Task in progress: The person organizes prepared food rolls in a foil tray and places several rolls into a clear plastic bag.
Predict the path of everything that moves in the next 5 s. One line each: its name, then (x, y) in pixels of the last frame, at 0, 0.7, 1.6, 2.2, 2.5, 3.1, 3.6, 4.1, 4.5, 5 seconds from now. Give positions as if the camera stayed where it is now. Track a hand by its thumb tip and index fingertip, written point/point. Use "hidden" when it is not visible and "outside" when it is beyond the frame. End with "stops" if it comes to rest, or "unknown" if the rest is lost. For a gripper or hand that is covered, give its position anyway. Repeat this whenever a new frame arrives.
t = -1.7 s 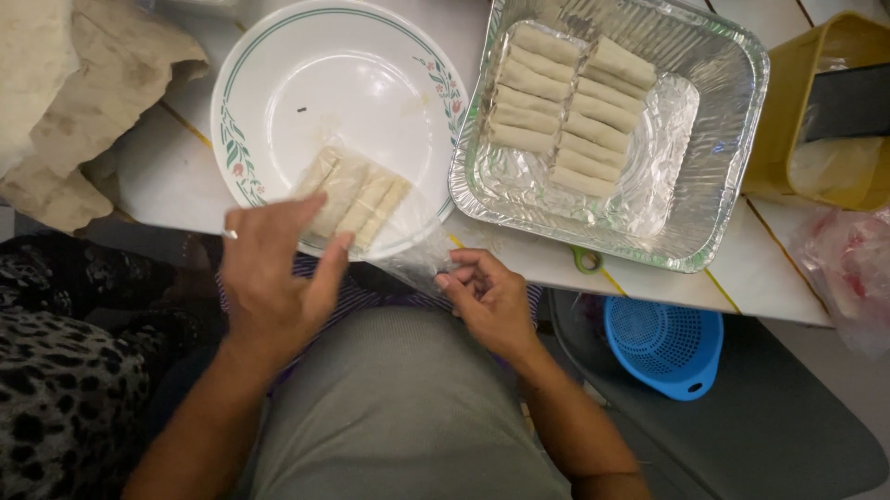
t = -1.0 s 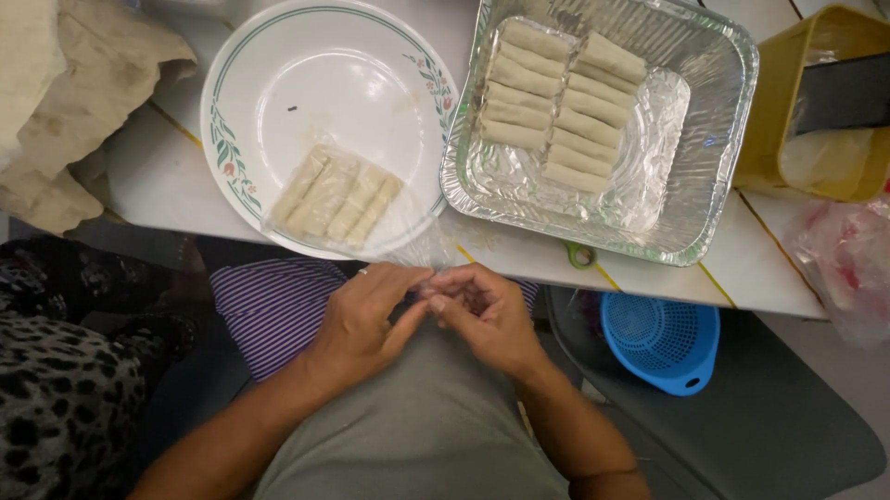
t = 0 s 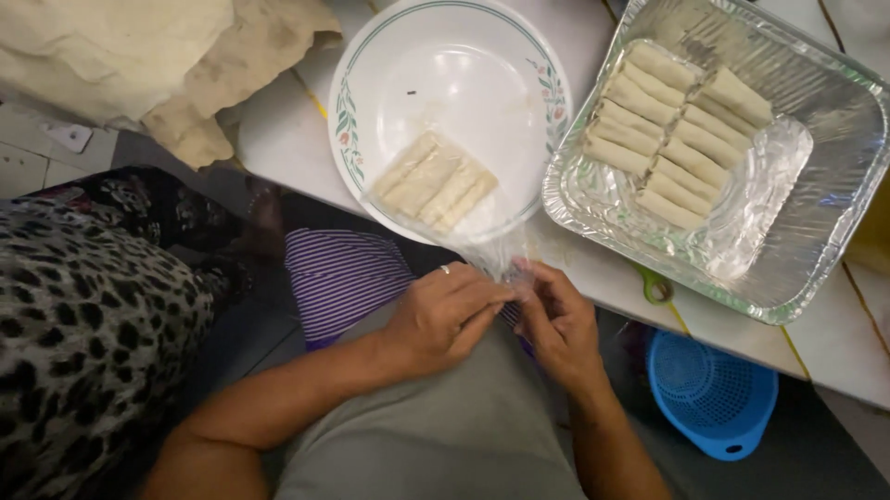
clear plastic bag of spring rolls: (439, 189) (433, 185) (454, 144) (439, 172) (429, 180) (433, 204) (440, 201) stops
left hand: (502, 303)/(512, 295) (458, 270)/(442, 233) (435, 184)/(443, 140) (417, 184)/(414, 148) (414, 190)/(401, 153) (426, 211)/(421, 158) (430, 196)/(420, 145) (440, 196)/(434, 141) (441, 193)/(443, 153) (433, 192)/(438, 142)
right hand: (522, 289)/(516, 259) (486, 221)/(486, 227) (591, 150)/(583, 167) (540, 223)/(550, 233) (501, 255)/(511, 257) (485, 277)/(492, 289) (479, 284)/(490, 283) (482, 277)/(527, 234) (496, 277)/(509, 269) (500, 276)/(509, 273)

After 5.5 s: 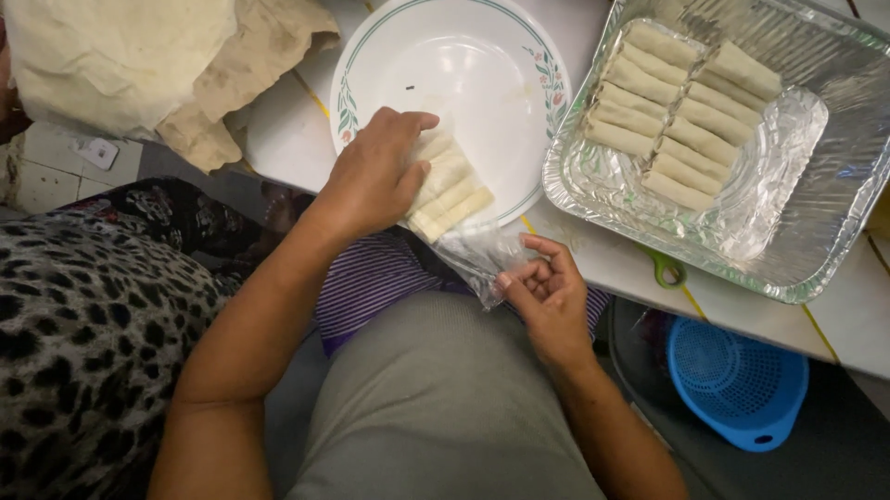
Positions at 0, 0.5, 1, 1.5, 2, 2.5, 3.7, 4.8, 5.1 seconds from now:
clear plastic bag of spring rolls: (444, 192) (442, 195) (404, 169) (413, 173) (420, 183) (427, 191) (425, 193) (434, 199) (427, 197)
left hand: (423, 167)/(434, 124) (434, 283)/(460, 180) (394, 135)/(418, 118) (343, 117)/(387, 111) (372, 149)/(401, 132) (441, 218)/(409, 135) (410, 183)/(403, 138) (401, 186)/(408, 148) (397, 180)/(400, 141)
right hand: (501, 280)/(526, 240) (470, 257)/(472, 248) (414, 205)/(432, 155) (442, 221)/(455, 166) (444, 204)/(453, 185) (453, 205)/(465, 181) (437, 212)/(462, 165) (463, 200)/(480, 177) (479, 198)/(476, 171)

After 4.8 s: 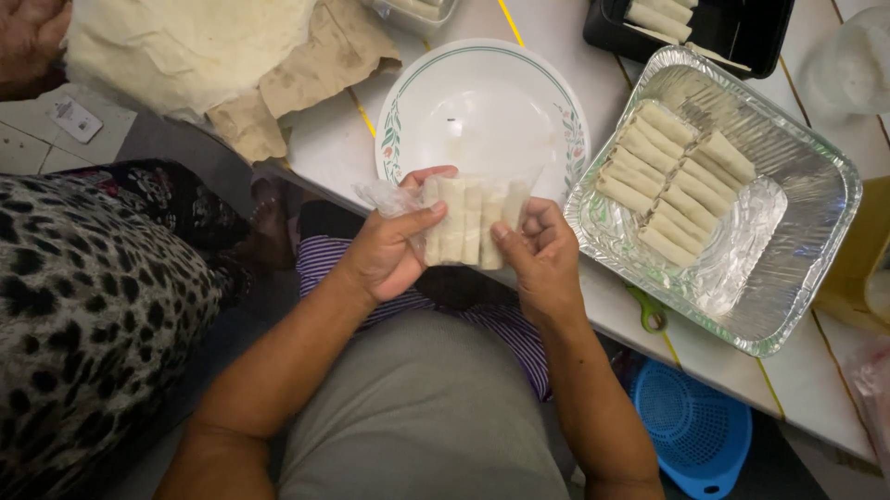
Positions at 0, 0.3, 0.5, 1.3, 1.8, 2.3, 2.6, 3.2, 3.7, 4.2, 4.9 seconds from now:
left hand: (442, 204)/(448, 171) (439, 199)/(442, 164) (443, 201)/(442, 164) (449, 205)/(450, 167) (441, 186)/(453, 151) (445, 190)/(454, 150) (447, 194)/(460, 156) (449, 202)/(453, 166) (442, 209)/(444, 178) (447, 236)/(432, 174) (450, 236)/(437, 176)
right hand: (496, 226)/(511, 208) (510, 226)/(506, 202) (491, 242)/(505, 200) (485, 235)/(486, 204) (463, 237)/(479, 203) (455, 232)/(470, 202) (455, 229)/(470, 194) (456, 231)/(464, 195) (456, 223)/(470, 203) (446, 227)/(475, 206) (454, 234)/(480, 212)

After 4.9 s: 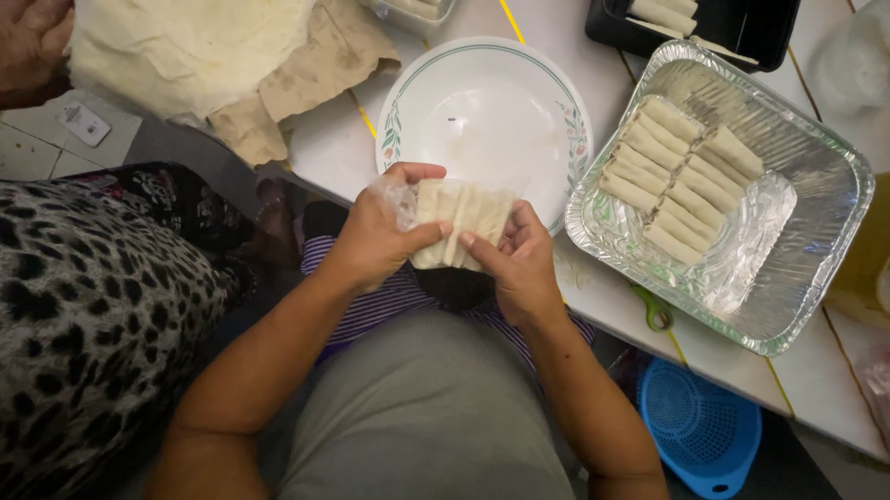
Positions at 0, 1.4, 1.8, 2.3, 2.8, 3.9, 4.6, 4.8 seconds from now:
clear plastic bag of spring rolls: (456, 222) (464, 233) (468, 233) (467, 233) (473, 235) (491, 214) (489, 214) (482, 190)
left hand: (451, 234)/(438, 173) (467, 241)/(460, 179) (469, 244)/(464, 179) (470, 245)/(466, 178) (473, 247)/(473, 176) (467, 168)/(524, 145) (463, 155)/(505, 146) (456, 135)/(485, 127)
right hand: (456, 232)/(482, 209) (489, 235)/(490, 206) (488, 238)/(495, 214) (501, 231)/(487, 219) (506, 250)/(487, 235) (469, 255)/(474, 205) (491, 242)/(489, 200) (485, 226)/(495, 185)

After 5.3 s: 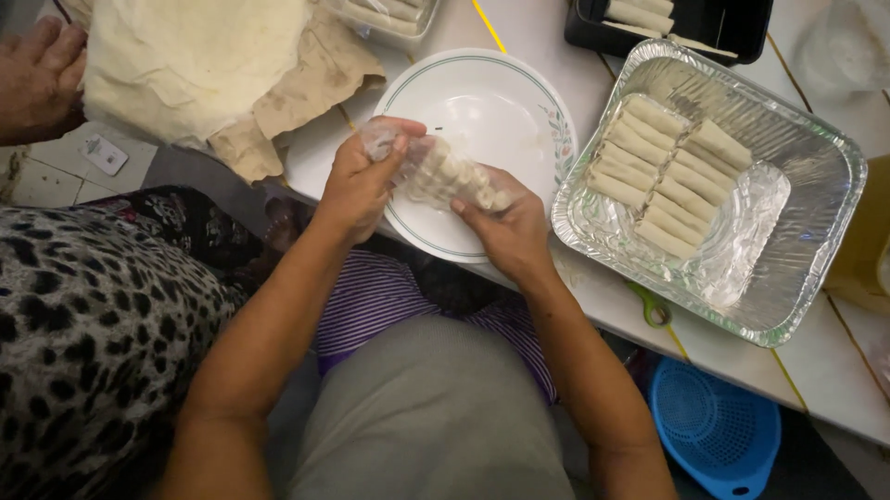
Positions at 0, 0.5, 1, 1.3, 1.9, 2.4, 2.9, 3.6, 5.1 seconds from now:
clear plastic bag of spring rolls: (448, 178) (439, 183) (440, 183) (441, 184) (448, 179) (439, 180) (429, 171) (408, 183) (410, 188)
left hand: (403, 133)/(419, 126) (395, 144)/(408, 137) (419, 192)/(417, 158) (418, 196)/(419, 160) (429, 158)/(425, 143) (414, 123)/(438, 141) (396, 115)/(413, 125) (363, 143)/(382, 145) (435, 99)/(422, 116)
right hand: (450, 207)/(467, 169) (445, 206)/(457, 173) (432, 204)/(450, 180) (434, 200)/(448, 172) (440, 177)/(453, 157) (452, 200)/(454, 168) (441, 197)/(460, 152) (424, 207)/(421, 162) (430, 184)/(425, 150)

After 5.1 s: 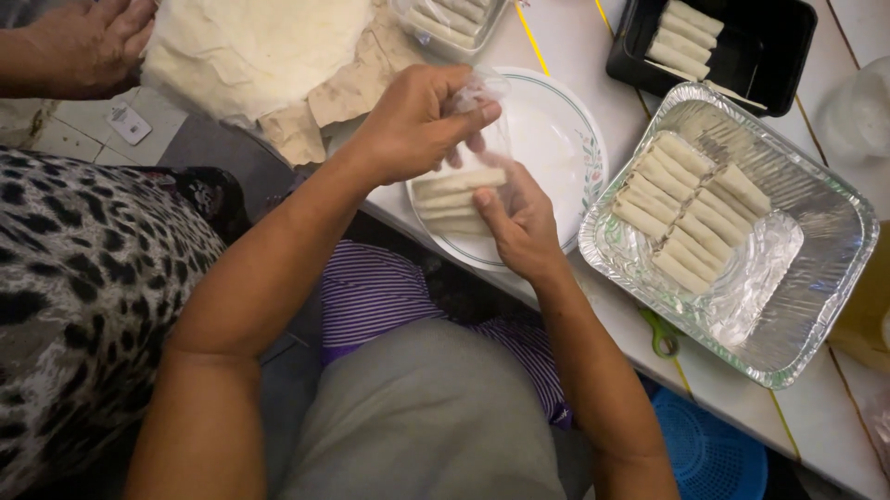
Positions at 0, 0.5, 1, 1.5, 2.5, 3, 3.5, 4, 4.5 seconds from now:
clear plastic bag of spring rolls: (459, 192) (493, 186) (501, 173) (497, 178) (481, 196) (478, 213) (475, 212) (469, 214) (464, 213)
left hand: (499, 111)/(484, 125) (563, 146)/(514, 142) (456, 157)/(460, 92) (452, 157)/(469, 145) (464, 203)/(453, 160) (468, 217)/(463, 171) (474, 218)/(466, 173) (465, 226)/(458, 180) (453, 220)/(449, 175)
right hand: (478, 191)/(475, 158) (488, 179)/(510, 205) (556, 109)/(529, 141) (566, 133)/(531, 145) (544, 188)/(525, 171) (546, 195)/(531, 181) (537, 184)/(525, 166) (543, 176)/(534, 153) (535, 183)/(534, 174)

